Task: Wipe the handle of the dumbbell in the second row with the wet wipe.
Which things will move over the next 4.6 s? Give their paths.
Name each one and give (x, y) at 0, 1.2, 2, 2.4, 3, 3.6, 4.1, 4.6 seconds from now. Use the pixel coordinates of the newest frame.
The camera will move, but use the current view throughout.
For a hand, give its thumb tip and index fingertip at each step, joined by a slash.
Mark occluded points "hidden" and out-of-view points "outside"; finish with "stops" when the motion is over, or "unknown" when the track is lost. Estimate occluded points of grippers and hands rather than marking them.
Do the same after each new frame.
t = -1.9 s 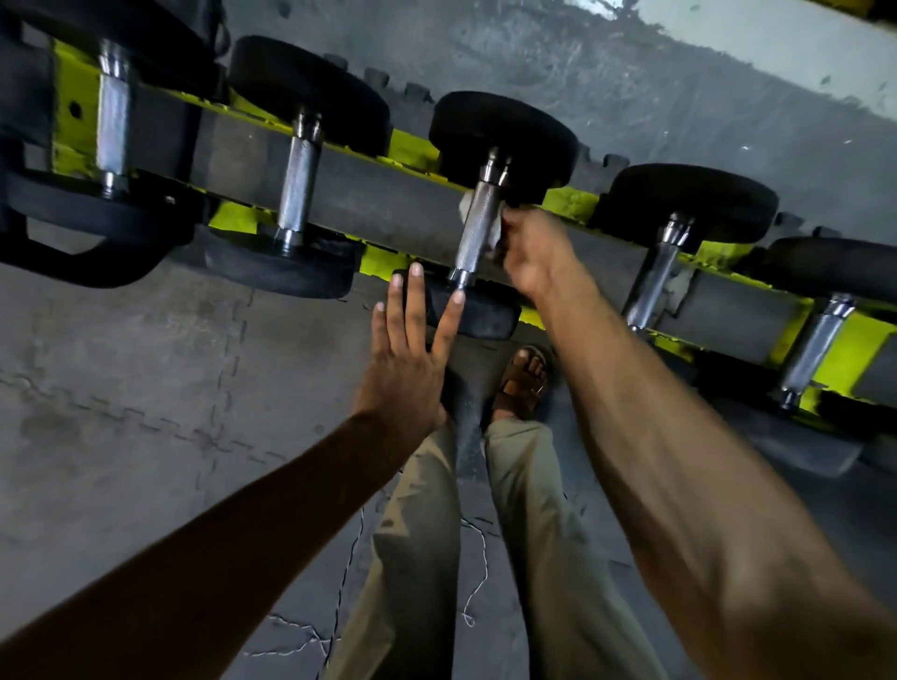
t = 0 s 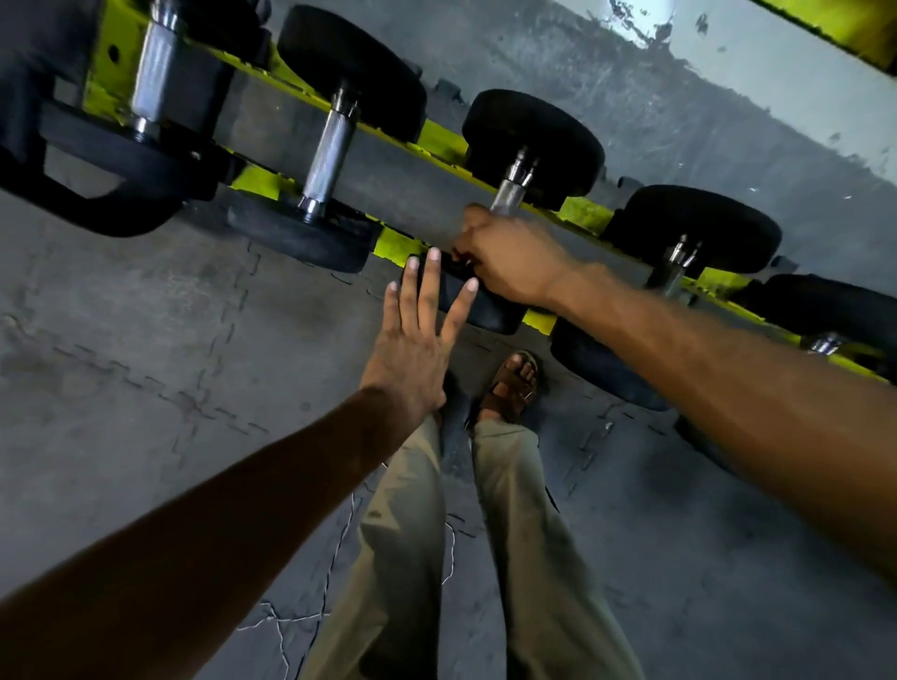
small white wet wipe: hidden (497, 189) (498, 200) hidden hidden (487, 263) (492, 199) (498, 258)
right hand: (473, 258)/(465, 255) (521, 210)/(517, 202) (533, 212)/(494, 183) unknown

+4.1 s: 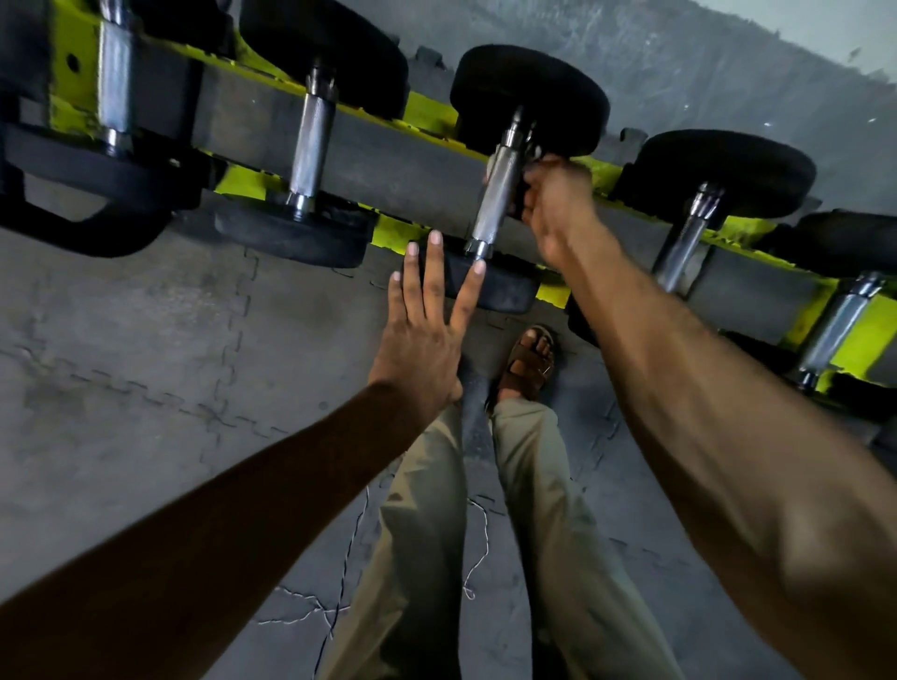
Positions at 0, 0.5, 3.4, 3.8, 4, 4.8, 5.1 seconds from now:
small white wet wipe: (492, 168) (505, 232) hidden (469, 215) (470, 220) (472, 241) (491, 247)
left hand: (472, 380)/(466, 255) (477, 381)/(465, 255) (464, 383)/(478, 272) (453, 380)/(472, 275) (459, 378)/(479, 273) (448, 381)/(466, 270) (460, 382)/(471, 274)
right hand: (527, 189)/(522, 174) (501, 242)/(497, 255) (469, 224)/(485, 224) (488, 207)/(486, 211) unknown

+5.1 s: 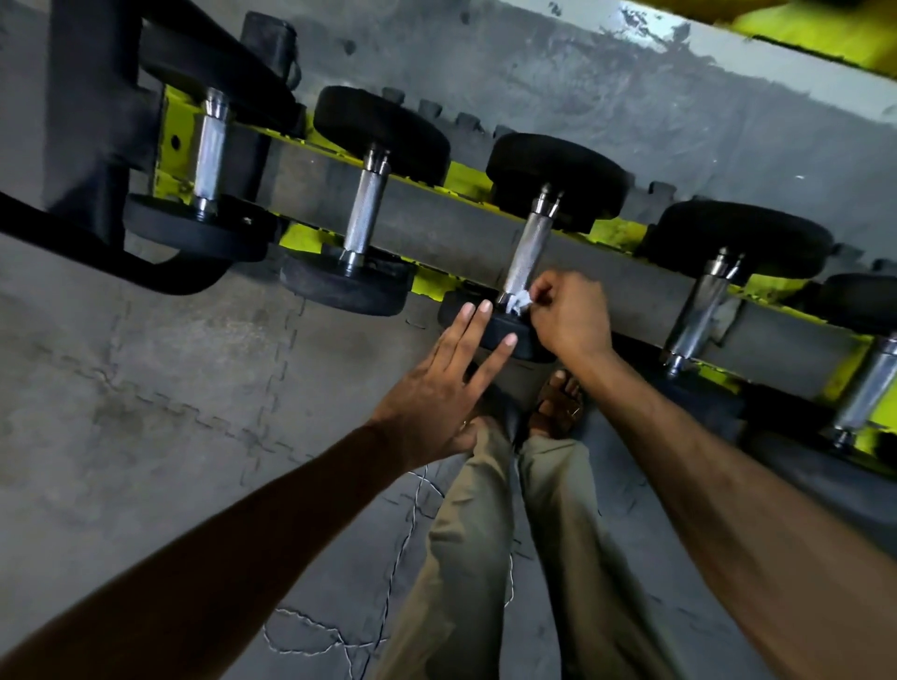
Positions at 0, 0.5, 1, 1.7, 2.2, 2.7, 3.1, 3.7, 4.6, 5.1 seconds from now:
small white wet wipe: (519, 301) (522, 208) (531, 229) (499, 282) hidden hidden hidden (514, 273) (543, 222) (530, 241)
right hand: (537, 307)/(533, 302) (555, 214)/(524, 201) (540, 240)/(538, 229) (517, 266)/(504, 265) (518, 242)/(514, 242) (545, 261)/(546, 261) (511, 282)/(510, 281) (531, 291)/(522, 271) (554, 229)/(554, 232) (564, 261)/(549, 227)

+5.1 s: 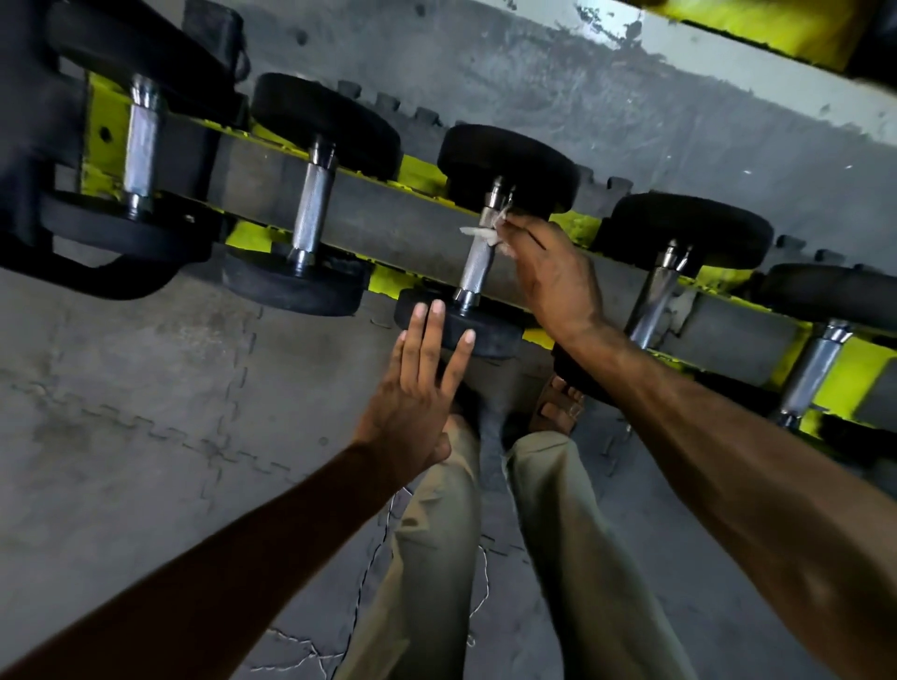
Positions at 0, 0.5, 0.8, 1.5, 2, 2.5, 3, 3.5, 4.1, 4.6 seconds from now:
small white wet wipe: (485, 234) (458, 271) (461, 276) (469, 286) (475, 293) (475, 198) (469, 231) (459, 252) (457, 245) (510, 220)
left hand: (458, 439)/(456, 323) (455, 431)/(451, 321) (460, 417)/(452, 319) (465, 419)/(455, 319) (460, 431)/(454, 321) (458, 423)/(454, 322) (456, 428)/(455, 321) (461, 423)/(458, 320) stops
right hand: (520, 253)/(503, 219) (471, 263)/(465, 256) (457, 288)/(451, 286) (453, 280)/(452, 289) (488, 293)/(491, 284) (512, 211)/(488, 204) (475, 245)/(472, 229) (476, 236)/(474, 234) (464, 250)/(467, 249) (507, 218)/(502, 222)

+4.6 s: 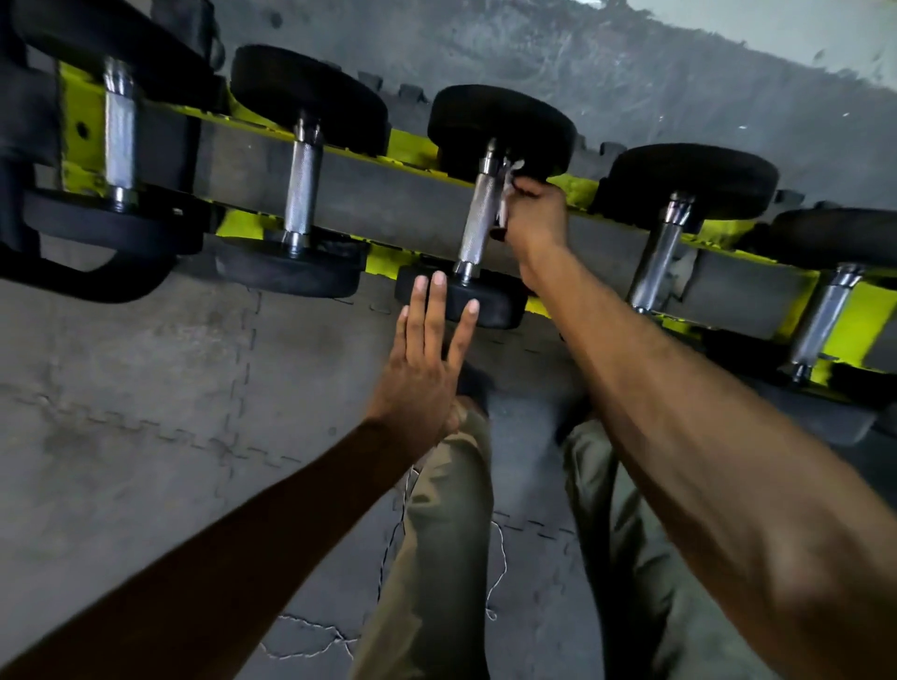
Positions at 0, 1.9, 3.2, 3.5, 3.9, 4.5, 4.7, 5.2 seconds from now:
small white wet wipe: (507, 192) hidden hidden (671, 240) (646, 247) (641, 302) (644, 301) (652, 300)
left hand: (473, 396)/(460, 296) (657, 458)/(663, 335) (660, 462)/(656, 338) (661, 462)/(661, 336) (659, 461)/(660, 337) (650, 421)/(661, 329) (649, 434)/(651, 334) (653, 439)/(660, 334)
right hand: (505, 189)/(499, 195) (645, 311)/(640, 314) (668, 240)/(670, 236) (687, 249)/(687, 244) (675, 258)/(660, 225) (629, 286)/(634, 291) (647, 310)/(654, 318) (638, 313)/(638, 307)

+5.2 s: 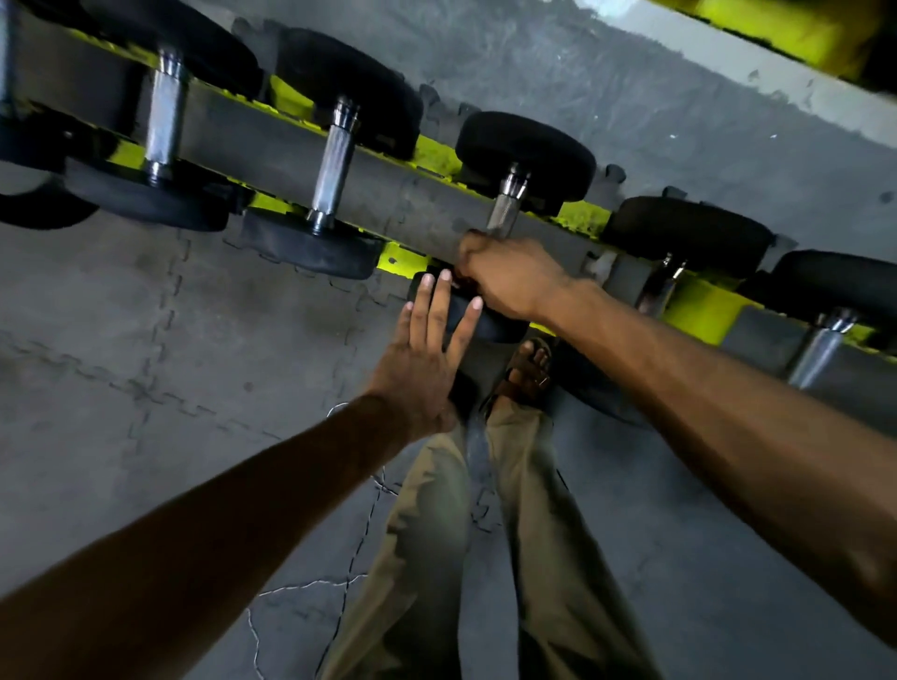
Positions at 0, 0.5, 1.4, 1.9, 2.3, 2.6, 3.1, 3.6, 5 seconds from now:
small white wet wipe: (491, 268) (501, 268) (476, 248) (479, 239) (463, 260) (464, 259) (465, 259) (469, 279) (457, 275)
left hand: (467, 398)/(466, 292) (465, 409)/(463, 292) (462, 397)/(465, 297) (463, 397)/(465, 297) (460, 397)/(461, 293) (462, 382)/(461, 294) (469, 380)/(460, 289) (460, 387)/(490, 312) (447, 401)/(479, 318)
right hand: (465, 275)/(474, 272) (501, 284)/(486, 282) (506, 248)/(494, 249) (494, 255)/(498, 237) (494, 260)/(499, 250) (462, 276)/(463, 276) (478, 252)/(480, 245) (489, 283)/(479, 278) (473, 265)/(474, 259)

